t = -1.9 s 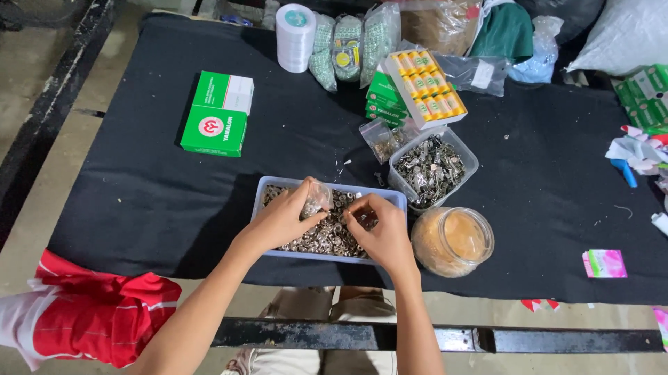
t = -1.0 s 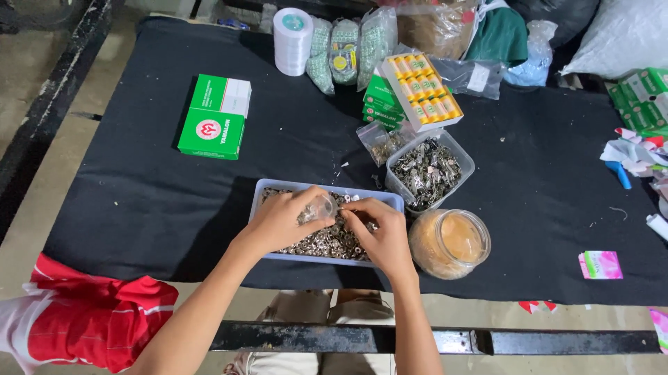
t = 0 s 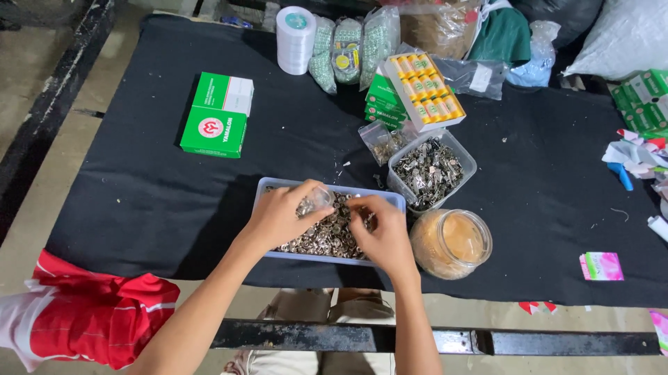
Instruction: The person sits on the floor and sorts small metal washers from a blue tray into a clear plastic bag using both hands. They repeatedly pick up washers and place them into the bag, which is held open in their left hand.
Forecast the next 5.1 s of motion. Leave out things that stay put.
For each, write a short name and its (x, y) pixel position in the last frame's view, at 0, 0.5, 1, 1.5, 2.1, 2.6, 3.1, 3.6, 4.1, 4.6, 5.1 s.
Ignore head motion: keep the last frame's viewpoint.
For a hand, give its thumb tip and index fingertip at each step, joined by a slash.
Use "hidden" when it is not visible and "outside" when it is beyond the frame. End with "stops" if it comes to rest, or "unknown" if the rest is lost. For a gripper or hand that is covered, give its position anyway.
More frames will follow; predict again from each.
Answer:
small clear plastic bag of washers: (316, 201) (319, 205) (320, 208) (323, 218) (314, 199) (281, 180) (300, 185) (306, 191) (308, 196) (311, 200) (306, 196)
left hand: (329, 214)/(327, 189) (326, 218)/(331, 195) (333, 221)/(337, 195) (335, 235)/(339, 204) (327, 199)/(324, 195) (285, 168)/(295, 159) (314, 184)/(311, 169) (319, 193)/(317, 174) (320, 202)/(326, 181) (323, 211)/(326, 179) (320, 200)/(325, 177)
right hand: (354, 213)/(347, 201) (348, 217)/(345, 203) (351, 212)/(346, 206) (341, 217)/(338, 211) (320, 235)/(335, 203) (290, 247)/(330, 200) (310, 222)/(332, 196) (331, 257)/(350, 200) (321, 230)/(330, 197) (333, 221)/(329, 200) (329, 228)/(326, 204)

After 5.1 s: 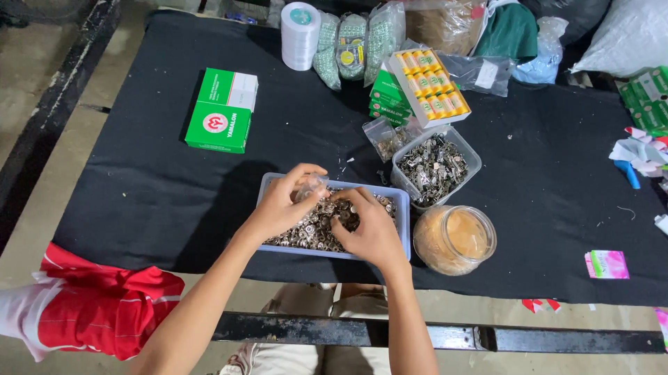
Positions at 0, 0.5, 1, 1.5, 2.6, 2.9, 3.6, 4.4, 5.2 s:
small clear plastic bag of washers: (309, 191) (310, 194) (315, 205) (314, 201) (312, 199) (311, 200) (317, 206) (308, 201) (310, 204)
left hand: (323, 194)/(328, 171) (321, 202)/(330, 179) (319, 222)/(338, 187) (329, 215)/(339, 187) (330, 211)/(336, 185) (330, 214)/(335, 186) (335, 216)/(341, 196) (325, 207)/(333, 181) (332, 209)/(337, 198)
right hand: (332, 223)/(329, 199) (327, 234)/(325, 215) (333, 215)/(331, 215) (334, 216)/(332, 213) (337, 208)/(338, 205) (336, 209)/(333, 206) (346, 200)/(344, 206) (359, 208)/(345, 194) (343, 211)/(336, 207)

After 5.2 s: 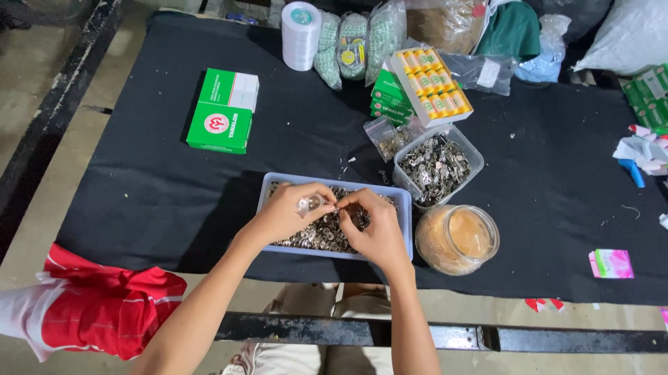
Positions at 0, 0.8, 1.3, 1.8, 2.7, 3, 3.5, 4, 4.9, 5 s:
small clear plastic bag of washers: (311, 204) (316, 212) (305, 186) (314, 195) (322, 200) (322, 193) (310, 188) (319, 193) (324, 201) (323, 203)
left hand: (333, 209)/(339, 199) (330, 228)/(341, 182) (317, 189)/(317, 195) (328, 197)/(331, 183) (335, 203)/(341, 187) (322, 188)/(333, 182) (316, 179)/(322, 177) (317, 185)/(329, 185) (340, 213)/(339, 186) (339, 213)/(340, 186)
right hand: (345, 211)/(337, 207) (323, 225)/(323, 217) (325, 227)/(328, 215) (333, 224)/(329, 215) (346, 197)/(340, 194) (360, 201)/(349, 193) (366, 204)/(360, 193) (343, 204)/(344, 190) (349, 196)/(347, 188) (348, 198)/(343, 188)

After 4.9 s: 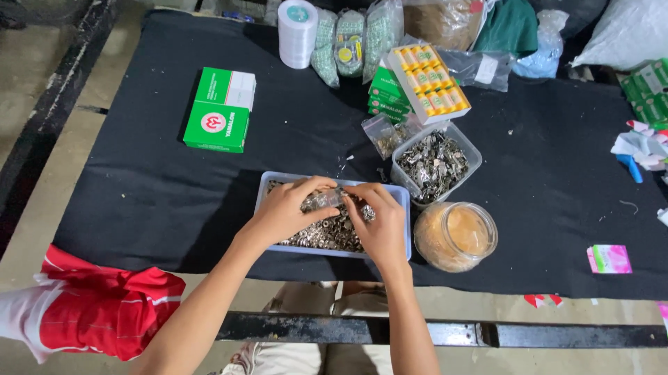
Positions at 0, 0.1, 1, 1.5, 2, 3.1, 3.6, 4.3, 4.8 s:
small clear plastic bag of washers: (322, 200) (321, 202) (313, 191) (314, 197) (315, 205) (315, 202) (315, 194) (293, 173) (273, 163)
left hand: (338, 212)/(337, 185) (337, 213)/(337, 185) (309, 178)/(320, 186) (306, 177)/(321, 180) (311, 179)/(329, 182) (310, 182)/(325, 180) (328, 207)/(330, 183) (305, 173)/(299, 151) (282, 155)/(281, 151)
right hand: (347, 195)/(344, 187) (345, 197)/(340, 188) (354, 207)/(349, 201) (319, 217)/(336, 198) (329, 214)/(337, 197) (348, 203)/(336, 193) (344, 199)/(345, 189) (315, 222)/(311, 211) (269, 241)/(268, 217)

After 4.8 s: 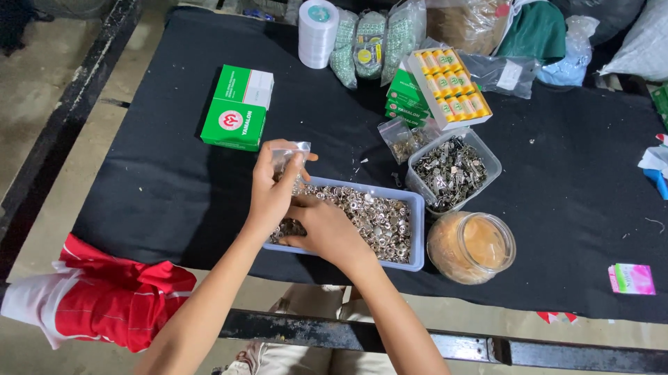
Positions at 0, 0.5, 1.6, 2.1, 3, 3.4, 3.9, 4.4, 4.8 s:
small clear plastic bag of washers: (290, 164) (320, 185) (335, 198) (306, 173) (351, 218) (351, 216) (350, 220) (357, 224) (353, 218)
left hand: (299, 156)/(299, 152) (335, 185)/(333, 174) (343, 205)/(350, 187) (312, 176)/(317, 160) (360, 223)/(364, 214) (360, 227)/(364, 215) (361, 233)/(361, 209) (366, 237)/(371, 223) (363, 226)/(372, 214)
right hand: (283, 241)/(282, 217) (338, 230)/(336, 228) (371, 240)/(377, 226) (364, 231)/(375, 226) (374, 229)/(374, 224) (378, 230)/(374, 221) (384, 222)/(378, 216) (382, 223)/(384, 219) (397, 221)/(386, 214)

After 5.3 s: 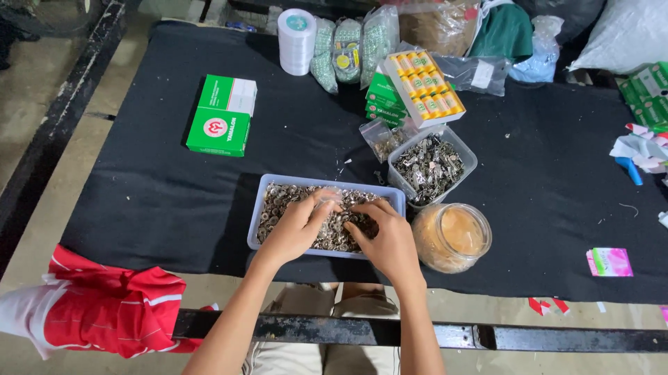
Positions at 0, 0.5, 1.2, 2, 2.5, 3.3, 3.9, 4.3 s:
left hand: (331, 207)/(340, 199) (333, 206)/(339, 197) (338, 207)/(341, 197) (341, 218)/(343, 198) (340, 210)/(343, 195) (344, 215)/(347, 196) (334, 205)/(337, 194) (330, 200)/(338, 194)
right hand: (350, 222)/(351, 208) (354, 221)/(352, 207) (361, 220)/(352, 211) (353, 222)/(350, 215) (358, 218)/(359, 213) (356, 211)/(362, 199) (365, 205)/(357, 199) (345, 222)/(350, 204)

